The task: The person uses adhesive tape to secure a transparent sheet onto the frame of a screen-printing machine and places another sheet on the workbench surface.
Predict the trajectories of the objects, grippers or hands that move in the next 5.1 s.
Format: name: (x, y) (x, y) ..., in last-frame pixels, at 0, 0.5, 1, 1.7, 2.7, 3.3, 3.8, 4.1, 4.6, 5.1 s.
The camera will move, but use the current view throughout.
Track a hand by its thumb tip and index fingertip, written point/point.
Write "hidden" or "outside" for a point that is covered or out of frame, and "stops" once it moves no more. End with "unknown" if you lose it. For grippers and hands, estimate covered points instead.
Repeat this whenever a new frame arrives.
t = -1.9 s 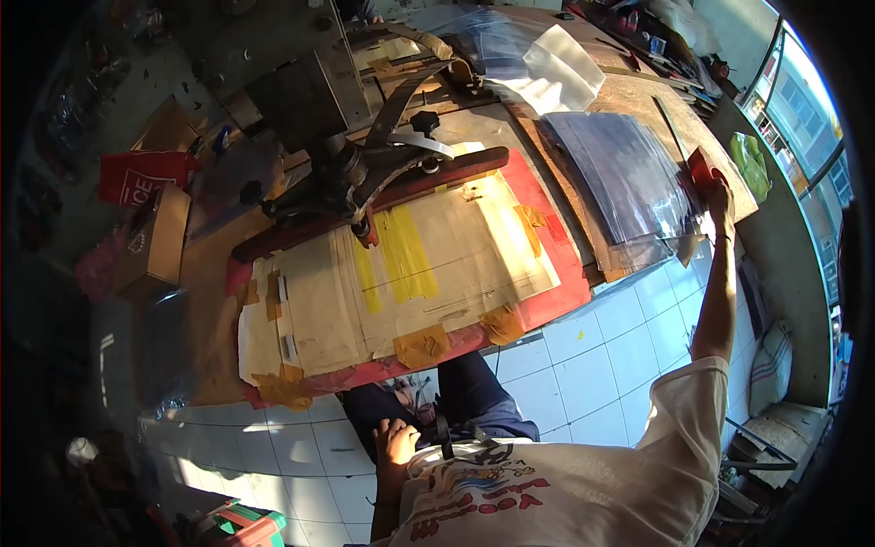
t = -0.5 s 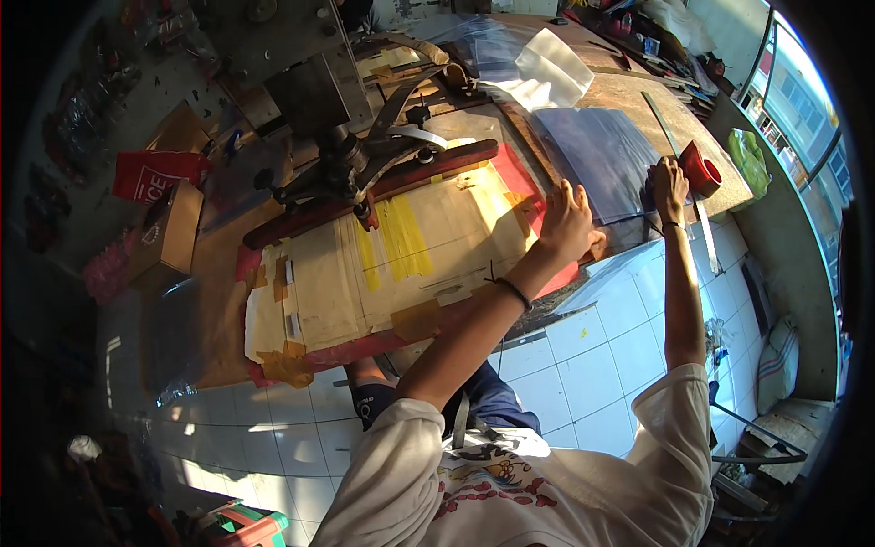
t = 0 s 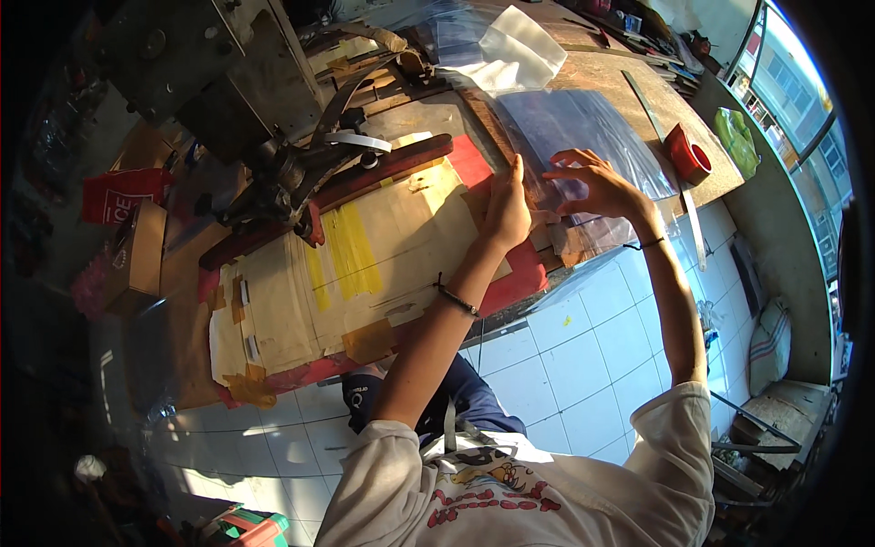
left hand: (558, 221)/(515, 153) (526, 199)/(523, 153) (532, 186)/(520, 157) (538, 187)/(527, 161) (541, 176)/(537, 160) (546, 174)/(540, 160) (538, 180)/(536, 158) (544, 185)/(540, 160) (550, 196)/(539, 161) (551, 195)/(535, 152)
right hand: (561, 213)/(548, 177) (557, 208)/(545, 175) (560, 205)/(549, 189) (568, 209)/(557, 189) (561, 201)/(560, 184) (567, 189)/(561, 180) (560, 197)/(558, 185) (560, 193)/(559, 186) (615, 169)/(607, 170) (560, 197)/(555, 176)

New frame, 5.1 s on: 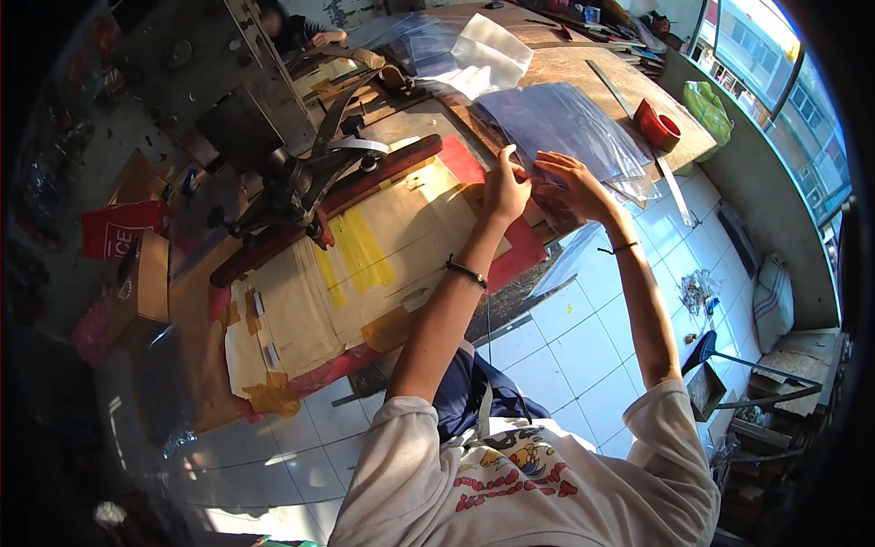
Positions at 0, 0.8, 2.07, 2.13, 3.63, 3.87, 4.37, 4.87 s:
transparent plastic sheet: (567, 153) (699, 127) (393, 438) (388, 439) (682, 433) (688, 420) (552, 331) (414, 346)
left hand: (534, 181)/(514, 144) (573, 170)/(563, 141) (317, 406)/(330, 362) (313, 407)/(323, 366) (487, 81)/(491, 84) (476, 141)/(440, 122) (547, 352)/(551, 353) (305, 338)/(300, 310)
right hand: (542, 180)/(535, 162) (709, 56)/(687, 37) (348, 414)/(282, 394) (341, 424)/(281, 392) (763, 399)/(770, 391) (751, 384)/(749, 377) (583, 299)/(586, 286) (482, 252)/(480, 221)

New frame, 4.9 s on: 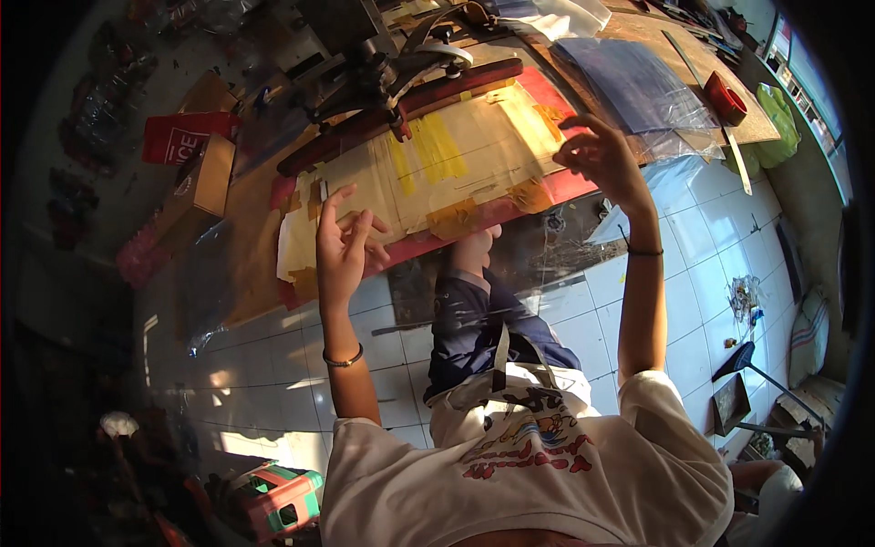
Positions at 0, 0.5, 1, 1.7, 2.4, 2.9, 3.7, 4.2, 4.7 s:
transparent plastic sheet: (481, 239) (445, 215) (440, 195) (435, 192) (432, 188) (434, 188) (427, 189) (427, 186) (421, 182)
left hand: (372, 212)/(370, 190) (403, 220)/(377, 187) (385, 187)/(358, 167) (371, 187)/(339, 164) (361, 179)/(338, 165) (359, 185)/(339, 163) (352, 178)/(333, 158) (360, 177)/(333, 157) (351, 180)/(333, 160)
right hand: (558, 159)/(559, 133) (488, 164)/(483, 136) (478, 166)/(470, 133) (464, 161)/(455, 130) (460, 154)/(450, 124) (459, 148)/(451, 120) (455, 137)/(447, 113) stops

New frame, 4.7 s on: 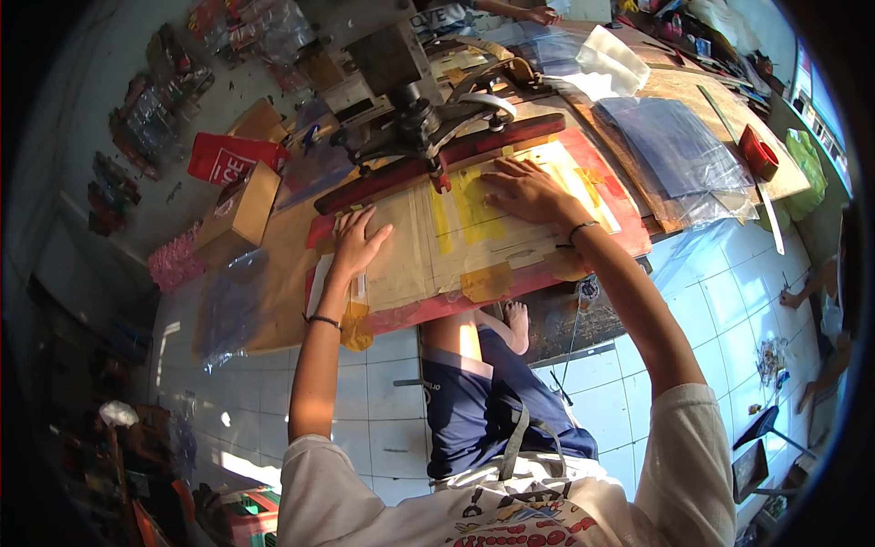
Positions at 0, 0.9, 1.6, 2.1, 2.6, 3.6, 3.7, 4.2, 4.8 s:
left hand: (389, 230)/(373, 207) (382, 224)/(373, 208) (370, 223)/(365, 211) (367, 228)/(365, 221) (371, 231)/(368, 225) (375, 228)/(368, 224) (373, 227)/(367, 225) (371, 228)/(368, 221) (379, 229)/(373, 218)
right hand: (490, 196)/(486, 174) (494, 191)/(490, 170) (514, 182)/(511, 174) (510, 191)/(509, 184) (513, 190)/(519, 188) (517, 186)/(520, 171) (516, 186)/(519, 172) (517, 185)/(516, 172) (524, 182)/(519, 173)

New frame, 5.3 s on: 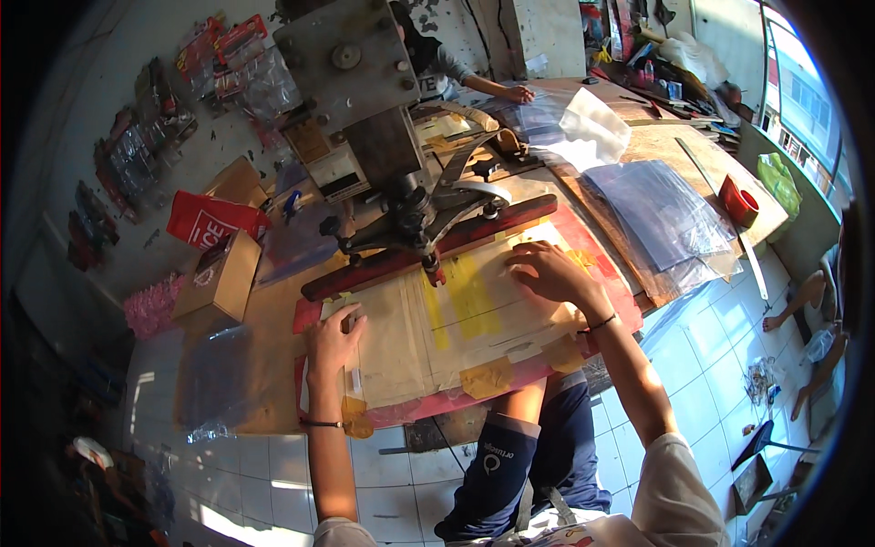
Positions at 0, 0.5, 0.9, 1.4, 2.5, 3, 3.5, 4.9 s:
red tape dispenser: (738, 202) (729, 193) (736, 164) (552, 103) (536, 113) (656, 142) (673, 159) (673, 159)
transparent plastic sheet: (454, 325) (459, 322) (458, 329) (470, 335) (470, 344) (470, 340) (456, 333) (460, 313)
left hand: (364, 318)/(357, 305) (353, 319)/(335, 312) (356, 328)/(336, 322) (356, 329)/(338, 327) (353, 333)/(339, 326) (351, 333)/(336, 329) (341, 321)/(329, 315) (377, 300)/(359, 297)
right hand: (518, 273)/(510, 261) (735, 193)/(734, 190) (732, 177)/(735, 169) (560, 111)/(560, 103) (544, 113)/(546, 110) (657, 146)/(665, 150) (737, 228)/(749, 244) (587, 118)/(603, 124)

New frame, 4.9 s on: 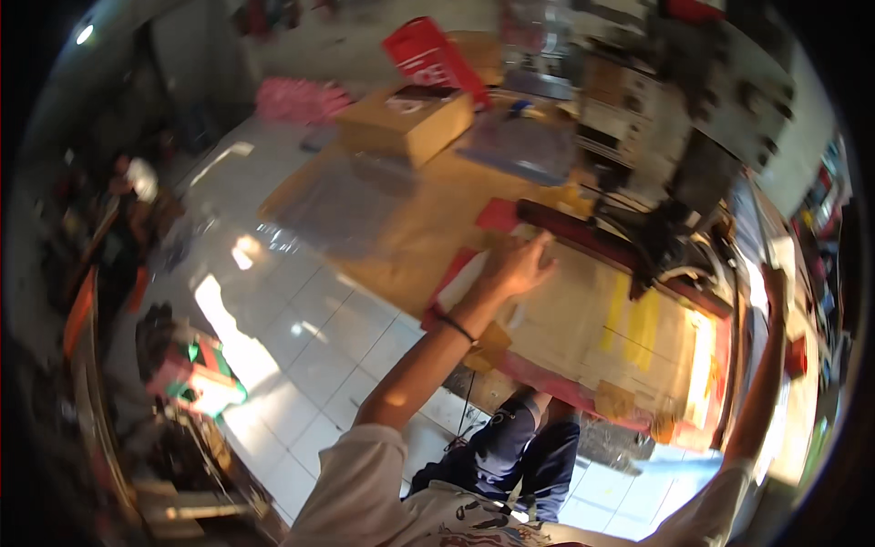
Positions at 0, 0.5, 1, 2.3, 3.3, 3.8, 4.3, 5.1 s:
transparent plastic sheet: (608, 328) (598, 337) (595, 334) (598, 323) (583, 335) (587, 336) (585, 335) (589, 342)
left hand: (554, 262)/(542, 247) (557, 267)/(552, 261) (543, 261)/(536, 252) (539, 252)/(543, 234) (529, 260)/(539, 234) (532, 263)/(537, 237) (531, 262)/(537, 236) (523, 299)/(529, 274)
right hand: (761, 261)/(766, 276) (693, 383)/(696, 369) (653, 348)/(656, 329) (648, 319)/(655, 292) (651, 326)/(661, 300) (654, 323)/(663, 298) (657, 321)/(655, 308) (643, 352)/(649, 346)

